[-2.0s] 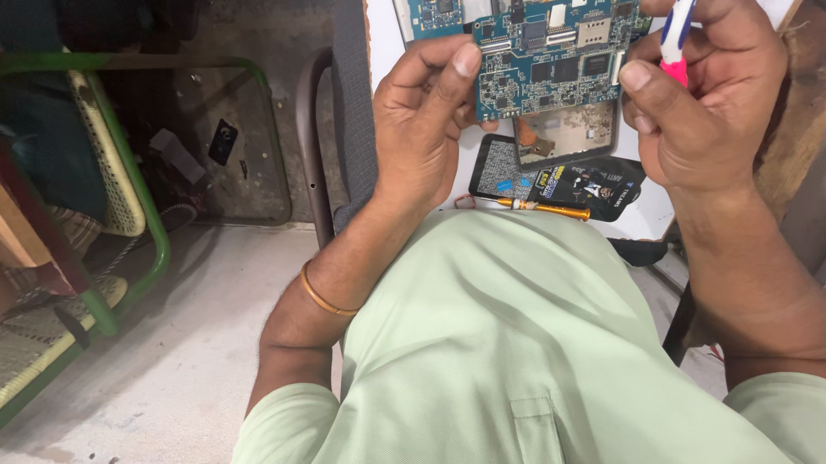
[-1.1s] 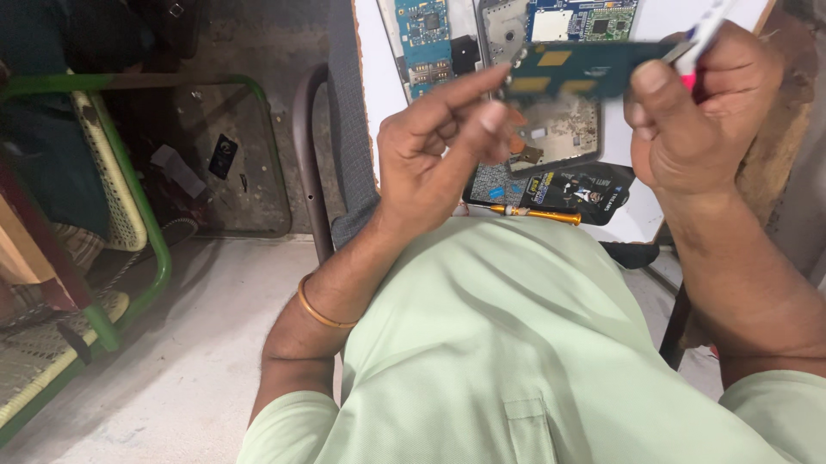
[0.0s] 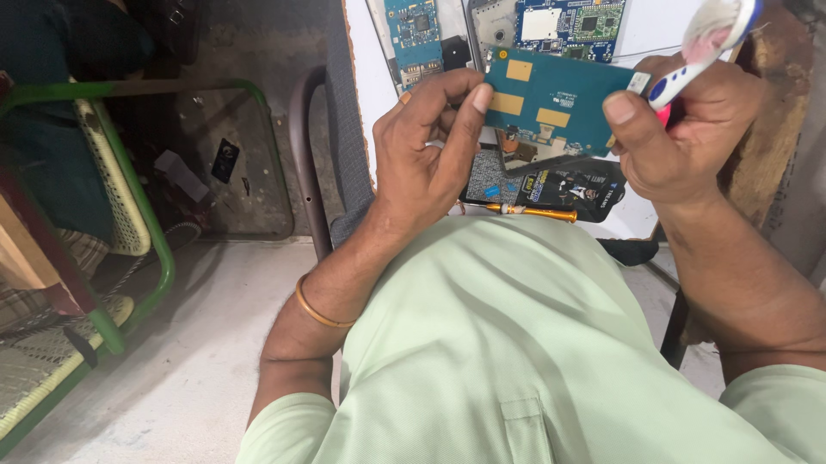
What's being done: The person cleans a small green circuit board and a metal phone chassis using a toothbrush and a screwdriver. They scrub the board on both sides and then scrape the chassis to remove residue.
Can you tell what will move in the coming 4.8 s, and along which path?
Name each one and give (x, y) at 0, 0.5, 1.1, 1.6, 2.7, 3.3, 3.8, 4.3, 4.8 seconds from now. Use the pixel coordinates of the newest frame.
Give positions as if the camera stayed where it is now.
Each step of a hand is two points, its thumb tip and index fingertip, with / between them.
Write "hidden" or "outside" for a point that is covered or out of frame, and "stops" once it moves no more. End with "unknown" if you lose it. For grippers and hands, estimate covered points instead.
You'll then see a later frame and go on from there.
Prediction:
teal circuit board with gold pads: (563, 99) (564, 86) (553, 87) (538, 80) (534, 84) (532, 87) (529, 98) stops
white, blue and pink toothbrush: (680, 77) (688, 90) (659, 111) (639, 70) (637, 76) (630, 82) (633, 92) stops
left hand: (481, 96)/(483, 84) (481, 99)/(479, 80) (470, 100)/(460, 82) (462, 104)/(450, 85) (454, 103)/(447, 92) (459, 98)/(443, 71) (456, 95)/(444, 87) (455, 99)/(448, 88) (459, 99)/(450, 81)
right hand: (624, 106)/(634, 125) (622, 106)/(647, 116) (597, 116)/(624, 125) (592, 101)/(589, 94) (589, 109)/(582, 94) (582, 111)/(580, 106) (579, 118)/(585, 120) (585, 119)/(590, 127) (579, 122)/(591, 132)

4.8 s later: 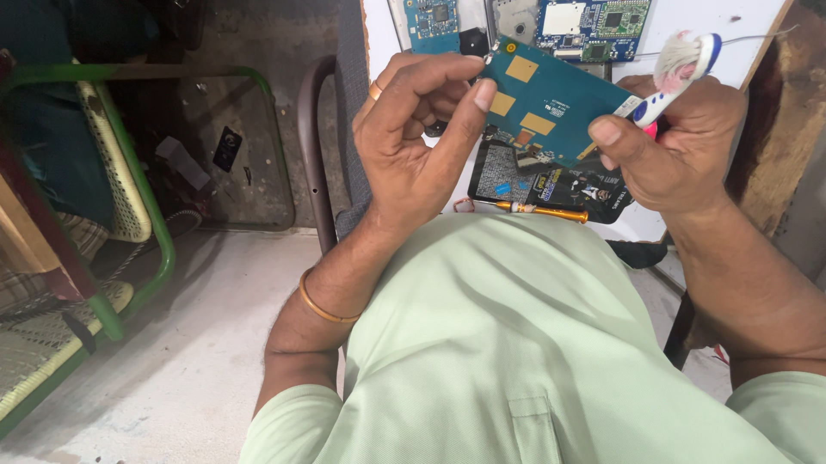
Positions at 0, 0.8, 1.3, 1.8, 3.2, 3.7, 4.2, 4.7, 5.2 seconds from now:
teal circuit board with gold pads: (550, 101) (553, 100) (557, 91) (556, 94) (526, 131) (533, 116) (535, 118) (536, 106) (540, 105)
white, blue and pink toothbrush: (662, 99) (662, 96) (673, 85) (669, 91) (612, 134) (628, 119) (622, 124) (643, 106) (645, 108)
left hand: (481, 93)/(474, 75) (479, 95)/(476, 73) (484, 99)/(467, 68) (477, 101)/(470, 83) (480, 114)/(468, 95) (486, 111)/(463, 91) (481, 104)/(471, 91) (480, 103)/(457, 81) (476, 100)/(463, 88)
right hand: (602, 123)/(613, 133) (604, 121)/(609, 136) (613, 113)/(606, 107) (611, 118)/(608, 112) (568, 154)/(592, 156) (578, 143)/(580, 133) (578, 146)/(587, 146) (589, 136)/(596, 144) (590, 136)/(597, 147)

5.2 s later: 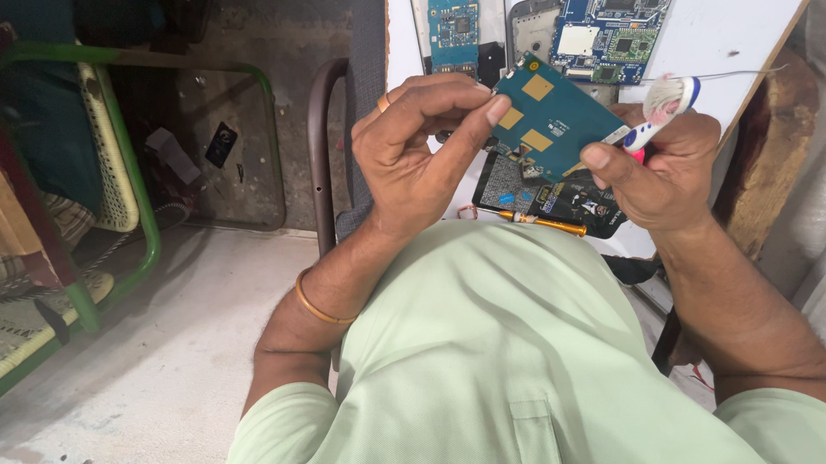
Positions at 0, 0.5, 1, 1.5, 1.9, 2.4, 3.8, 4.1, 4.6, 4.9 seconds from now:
teal circuit board with gold pads: (551, 117) (571, 94) (568, 103) (570, 102) (568, 99) (569, 104) (558, 109) (557, 110) (558, 111) (554, 120)
white, blue and pink toothbrush: (647, 129) (682, 106) (675, 116) (674, 114) (673, 114) (673, 116) (656, 126) (656, 125) (652, 125) (644, 132)
left hand: (494, 108)/(484, 95) (491, 102)/(482, 85) (491, 105)/(484, 89) (492, 104)/(483, 87) (489, 103)/(482, 90) (490, 105)/(486, 93) (493, 110)/(490, 84) (492, 111)/(491, 90) (493, 110)/(492, 80) (509, 110)/(501, 81)
right hand: (595, 151)/(599, 162) (620, 136)/(627, 141) (611, 142)/(618, 157) (612, 141)/(616, 153) (610, 138)/(614, 151) (610, 142)/(612, 153) (602, 145)/(603, 156) (600, 146)/(605, 160) (601, 145)/(603, 158) (592, 148)/(596, 157)

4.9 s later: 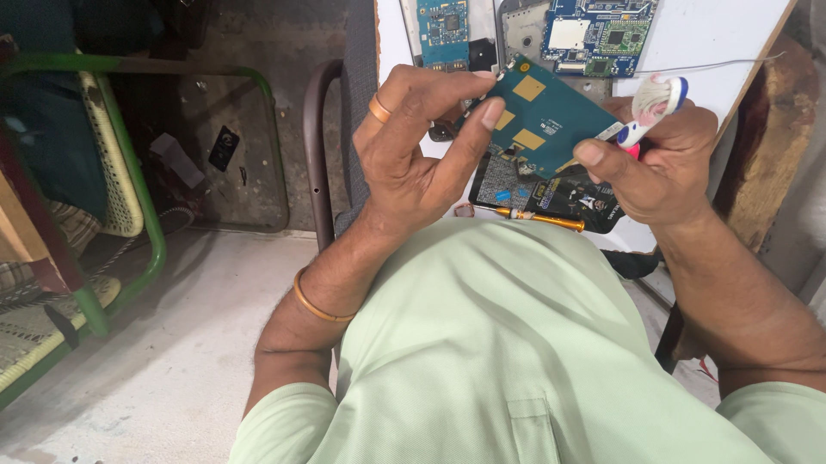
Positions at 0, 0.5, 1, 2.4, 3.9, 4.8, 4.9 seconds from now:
teal circuit board with gold pads: (545, 119) (541, 124) (536, 126) (522, 96) (533, 142) (521, 145) (522, 146)
white, blue and pink toothbrush: (638, 128) (635, 129) (629, 135) (554, 190) (615, 92) (617, 98) (616, 99)
left hand: (496, 111)/(486, 82) (489, 112)/(482, 93) (484, 113)/(479, 80) (498, 122)/(471, 37) (532, 164)/(569, 104) (534, 159)/(584, 134) (532, 160)/(585, 136)
right hand: (585, 146)/(591, 154) (585, 148)/(590, 162) (577, 153)/(587, 159) (548, 158)/(571, 146) (575, 144)/(577, 129) (588, 145)/(582, 145) (588, 145)/(583, 148)

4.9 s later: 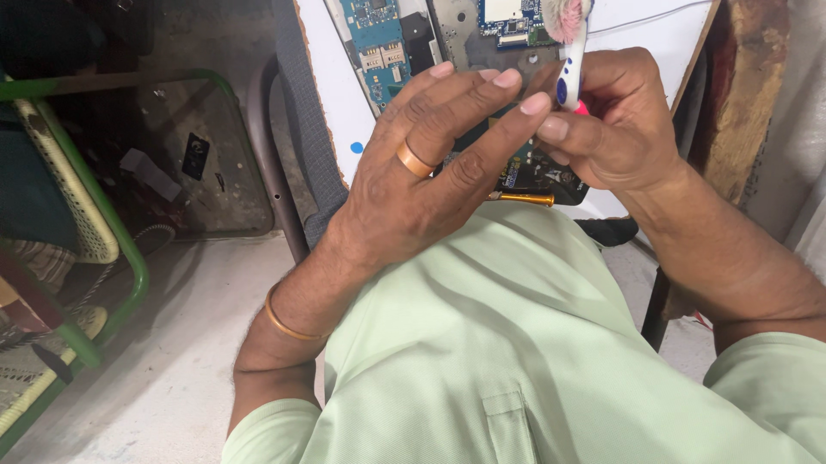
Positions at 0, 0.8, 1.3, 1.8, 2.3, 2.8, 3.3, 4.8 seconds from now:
teal circuit board with gold pads: (475, 131) (476, 126) (462, 111) (458, 77) (501, 24) (529, 34) (542, 70) (507, 36)
white, blue and pink toothbrush: (570, 67) (560, 70) (546, 72) (573, 61) (648, 12) outside outside outside
left hand: (488, 145)/(529, 117) (497, 149)/(489, 87) (494, 152)/(455, 60) (404, 113)/outside (428, 87)/(423, 16) (479, 135)/(462, 91) (513, 173)/(487, 153) (453, 103)/(417, 39)
right hand: (547, 121)/(544, 124) (536, 135)/(532, 118) (527, 128)/(523, 109) (521, 138)/(540, 107) (574, 67)/(610, 48) (593, 36)/(635, 20) (565, 19)/outside (600, 34)/(606, 17)

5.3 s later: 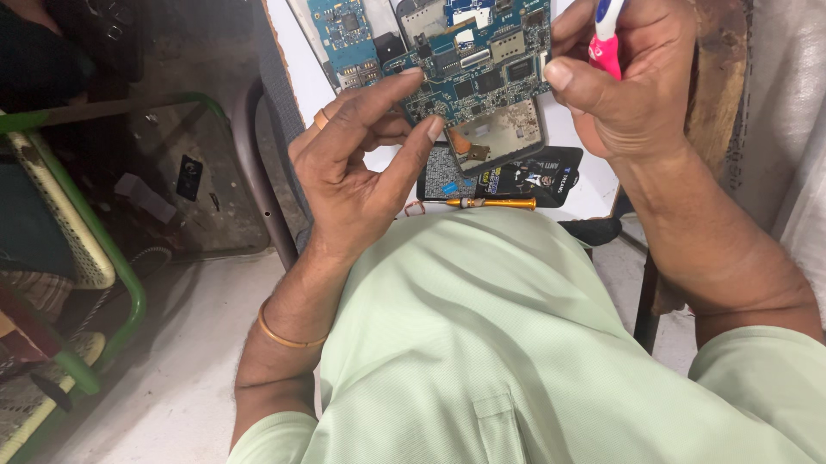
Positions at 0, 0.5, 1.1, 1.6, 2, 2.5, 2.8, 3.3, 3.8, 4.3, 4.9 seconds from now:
teal circuit board with gold pads: (475, 62) (479, 65) (496, 64) (521, 72) (485, 53) (481, 48) (479, 54) (482, 62) (480, 53) (525, 71) (491, 74)
white, blue and pink toothbrush: (607, 18) (622, 24) (628, 27) (630, 25) (606, 31) (611, 19) (602, 20) (604, 35) (611, 34) (607, 33) (602, 50)
left hand: (434, 124)/(413, 76) (457, 136)/(429, 91) (471, 141)/(447, 114) (501, 158)/(494, 138) (454, 126)/(426, 77) (435, 119)/(409, 70) (433, 116)/(411, 76) (462, 141)/(428, 103) (444, 124)/(415, 81) (475, 132)/(469, 123) (435, 105)/(422, 46)
right hand: (541, 60)/(558, 28) (540, 41)/(571, 22) (544, 26)/(570, 9) (563, 21)/(582, 7) (552, 39)/(571, 25) (575, 31)/(572, 18) (554, 45)/(555, 50) (543, 32)/(560, 11) (552, 25)/(570, 7) (532, 74)/(587, 50) (544, 83)/(594, 39)

